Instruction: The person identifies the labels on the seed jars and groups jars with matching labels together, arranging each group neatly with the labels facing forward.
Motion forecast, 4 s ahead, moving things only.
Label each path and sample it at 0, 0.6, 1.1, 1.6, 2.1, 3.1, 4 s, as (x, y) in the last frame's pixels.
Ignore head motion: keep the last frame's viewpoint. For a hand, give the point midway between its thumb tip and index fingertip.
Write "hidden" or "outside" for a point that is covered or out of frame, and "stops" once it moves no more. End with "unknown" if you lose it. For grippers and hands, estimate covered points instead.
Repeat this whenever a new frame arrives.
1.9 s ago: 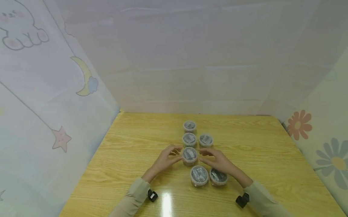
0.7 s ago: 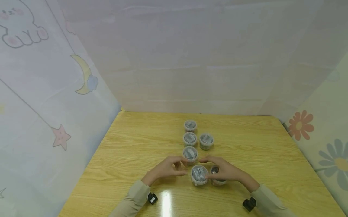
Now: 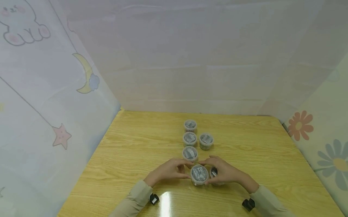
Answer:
seed jar with purple label: (200, 175) (199, 175) (198, 172) (197, 167) (196, 164) (195, 156) (193, 150)
left hand: (196, 174) (197, 173) (195, 169) (193, 165) (191, 161) (191, 153) (193, 152)
right hand: (206, 174) (205, 175) (204, 171) (203, 167) (202, 163) (201, 154) (201, 146)

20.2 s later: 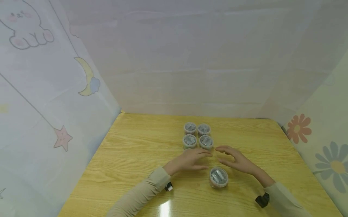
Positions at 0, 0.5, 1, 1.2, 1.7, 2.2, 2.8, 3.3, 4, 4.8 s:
seed jar with red label: (219, 177) (219, 177) (219, 177) (219, 177) (219, 178) (219, 177) (217, 174) (215, 171) (212, 166) (208, 162)
left hand: (214, 163) (216, 167) (217, 171) (218, 173) (219, 175) (219, 176) (218, 173) (217, 170) (214, 166) (210, 161)
right hand: (222, 156) (224, 161) (226, 167) (226, 170) (227, 175) (226, 176) (223, 172) (222, 170) (219, 166) (215, 160)

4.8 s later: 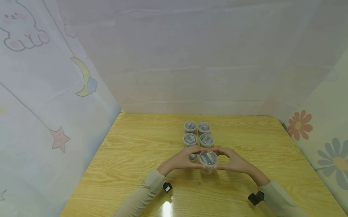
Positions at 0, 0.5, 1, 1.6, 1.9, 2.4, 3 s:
seed jar with red label: (208, 162) (205, 158) (201, 154) (197, 151) (196, 150) (196, 145) (195, 141)
left hand: (210, 160) (207, 157) (203, 154) (199, 150) (197, 147) (196, 145) (196, 141)
right hand: (215, 160) (212, 156) (208, 153) (204, 150) (203, 148) (203, 142) (204, 137)

